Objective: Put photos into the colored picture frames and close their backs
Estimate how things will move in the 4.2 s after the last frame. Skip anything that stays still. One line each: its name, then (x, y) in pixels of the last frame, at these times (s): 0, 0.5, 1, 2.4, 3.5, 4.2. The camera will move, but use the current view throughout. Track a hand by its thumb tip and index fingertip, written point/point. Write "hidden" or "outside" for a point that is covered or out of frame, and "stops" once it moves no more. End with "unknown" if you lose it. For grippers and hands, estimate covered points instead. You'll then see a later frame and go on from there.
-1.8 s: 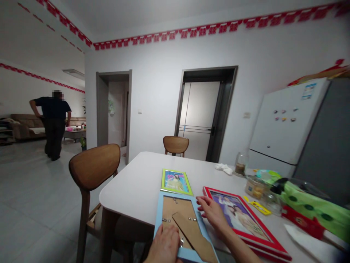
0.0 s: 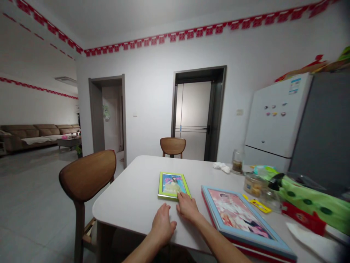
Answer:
lime green picture frame: (174, 186) (175, 213) (166, 209) (172, 224) (179, 231) (179, 233)
brown backing board with stand: hidden hidden (164, 214) (163, 231) (168, 237) (165, 237)
portrait photo with beige paper insert: (174, 184) (175, 212) hidden hidden hidden hidden
left hand: (173, 222)/(169, 205) (191, 253)/(190, 230) (165, 213)/(162, 204) (164, 259)/(166, 248) outside/(165, 248) outside/(171, 257)
right hand: (178, 205)/(175, 194) (200, 237)/(192, 226) (175, 228)/(175, 208) (174, 240)/(172, 242) (193, 220)/(188, 221) (176, 205)/(175, 206)

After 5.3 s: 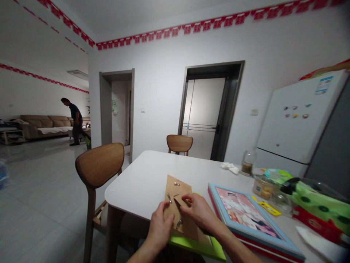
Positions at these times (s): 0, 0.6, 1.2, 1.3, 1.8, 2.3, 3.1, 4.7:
lime green picture frame: (194, 235) (187, 218) (188, 214) (188, 213) (189, 221) (188, 222) (188, 220) (191, 222)
brown backing board with stand: (183, 207) (150, 204) (147, 204) stops
portrait photo with beige paper insert: hidden (186, 216) (186, 208) (186, 208) (163, 208) (165, 211) (166, 210) (190, 215)
left hand: (172, 217)/(170, 203) (139, 202)/(140, 196) (192, 235)/(189, 214) (195, 231)/(195, 214) (152, 216)/(152, 201) (152, 224)/(147, 207) (160, 224)/(168, 214) (179, 245)/(177, 220)
right hand: (183, 204)/(180, 199) (207, 231)/(207, 222) (206, 222)/(195, 210) (203, 219)/(195, 208) (212, 232)/(211, 219) (211, 236)/(210, 224) (212, 237)/(209, 226) (202, 210)/(195, 208)

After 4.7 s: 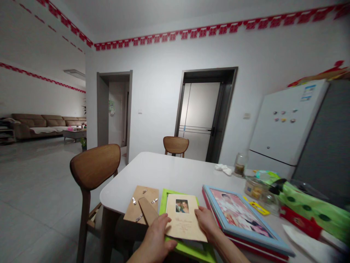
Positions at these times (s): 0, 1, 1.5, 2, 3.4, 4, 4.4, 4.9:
lime green picture frame: (185, 224) (180, 218) (181, 219) (181, 219) (178, 214) (177, 215) (177, 216) (179, 219)
brown backing board with stand: (143, 205) (143, 205) (145, 196) (180, 220) (178, 215) (177, 216) (176, 217) (176, 218)
left hand: (173, 246)/(171, 221) (160, 249)/(166, 224) (134, 210)/(143, 201) (179, 233)/(182, 221) (170, 243)/(175, 233) (168, 243)/(172, 235) (167, 244)/(169, 235) (169, 250)/(169, 238)
right hand: (196, 211)/(189, 210) (189, 216)/(188, 209) (172, 215)/(171, 205) (195, 230)/(192, 218) (184, 252)/(174, 232) (183, 252)/(172, 231) (183, 252)/(175, 237) (190, 214)/(187, 220)

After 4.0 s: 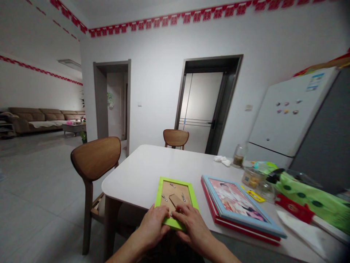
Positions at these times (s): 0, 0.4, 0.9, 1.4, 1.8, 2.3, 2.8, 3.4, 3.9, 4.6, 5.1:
light blue picture frame: (238, 202) (238, 202) (238, 202) (238, 202) (238, 202) (238, 202) (238, 202) (238, 202) (238, 202) (244, 221) (192, 187)
stacked red picture frames: (243, 231) (243, 231) (243, 231) (243, 231) (243, 231) (243, 231) (243, 231) (243, 231) (243, 231) (246, 229) (197, 191)
lime green picture frame: (177, 202) (177, 203) (178, 205) (177, 208) (176, 206) (175, 207) (173, 208) (178, 209) (226, 178) (253, 197) (197, 172)
brown backing board with stand: (177, 201) (177, 202) (177, 205) (177, 206) (176, 205) (175, 207) (173, 210) (178, 208) hidden hidden hidden
portrait photo with beige paper insert: hidden hidden hidden hidden hidden hidden hidden hidden (223, 177) (249, 195) (196, 171)
left hand: (167, 227)/(171, 220) (167, 228)/(169, 220) (168, 233)/(168, 222) (168, 234)/(169, 222) (168, 234)/(168, 222) (167, 236)/(168, 224) (168, 245)/(170, 229) (176, 245)/(180, 226) (208, 181)/(192, 168) (228, 212)/(221, 197) (181, 190)/(175, 176)
right hand: (182, 235)/(171, 217) (181, 235)/(174, 222) (188, 202)/(186, 207) (189, 203)/(185, 204) (165, 202)/(162, 205) (170, 195)/(167, 192) (174, 188)/(174, 190) (188, 184)/(185, 185) (216, 191)/(209, 190) (265, 207)/(263, 212) (209, 181)/(208, 180)

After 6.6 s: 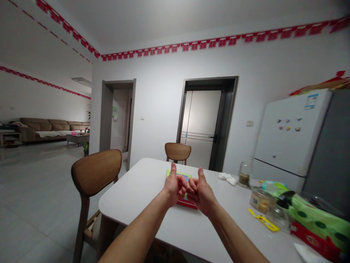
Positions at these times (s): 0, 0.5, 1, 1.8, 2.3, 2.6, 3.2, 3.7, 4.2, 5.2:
lime green picture frame: (183, 178) (180, 183) (187, 210) (187, 240) (188, 239) (186, 239) (185, 238) (182, 236) (183, 238) (187, 236)
brown backing board with stand: hidden hidden hidden (187, 238) (187, 237) (185, 237) (184, 235) (179, 235) (181, 237) (185, 234)
left hand: (172, 162)/(184, 184) (172, 194)/(175, 206) (185, 213)/(185, 204) outside (175, 248)/(169, 221) (170, 243)/(164, 218) (168, 241)/(164, 218) (168, 242)/(164, 218) (169, 241)/(165, 218) (171, 237)/(168, 216)
right hand: (199, 169)/(196, 189) (182, 197)/(180, 190) (194, 209)/(193, 200) (206, 239)/(202, 225) (203, 234)/(200, 231) (200, 231)/(199, 232) (169, 227)/(169, 228) (176, 215)/(176, 217) (177, 212)/(175, 211) (192, 245)/(187, 230)

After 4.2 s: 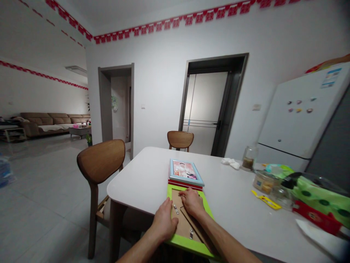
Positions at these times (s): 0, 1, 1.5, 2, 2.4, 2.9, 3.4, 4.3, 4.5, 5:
lime green picture frame: (190, 218) (193, 216) (200, 237) (195, 219) (199, 218) (201, 215) (208, 220) (210, 223) (212, 223) (215, 226)
brown backing board with stand: (188, 217) (193, 215) (189, 206) (160, 200) (154, 203) stops
portrait photo with beige paper insert: hidden hidden hidden (194, 216) (197, 216) (198, 208) (175, 205) (177, 212) (176, 212) (175, 203)
left hand: (176, 221)/(171, 201) (177, 218)/(174, 199) (174, 201)/(174, 199) (150, 196)/(151, 199) (145, 198)/(143, 189) (224, 243)/(219, 214) (165, 210)/(164, 195) (177, 242)/(182, 218) (176, 234)/(182, 218) (172, 217)/(180, 206)
right hand: (183, 195)/(180, 194) (198, 224)/(192, 211) (190, 208)/(186, 197) (211, 217)/(211, 207) (217, 218)/(212, 208) (213, 208)/(209, 196) (226, 216)/(226, 207) (227, 219)/(227, 215) (228, 218)/(227, 217) (224, 209)/(220, 205)

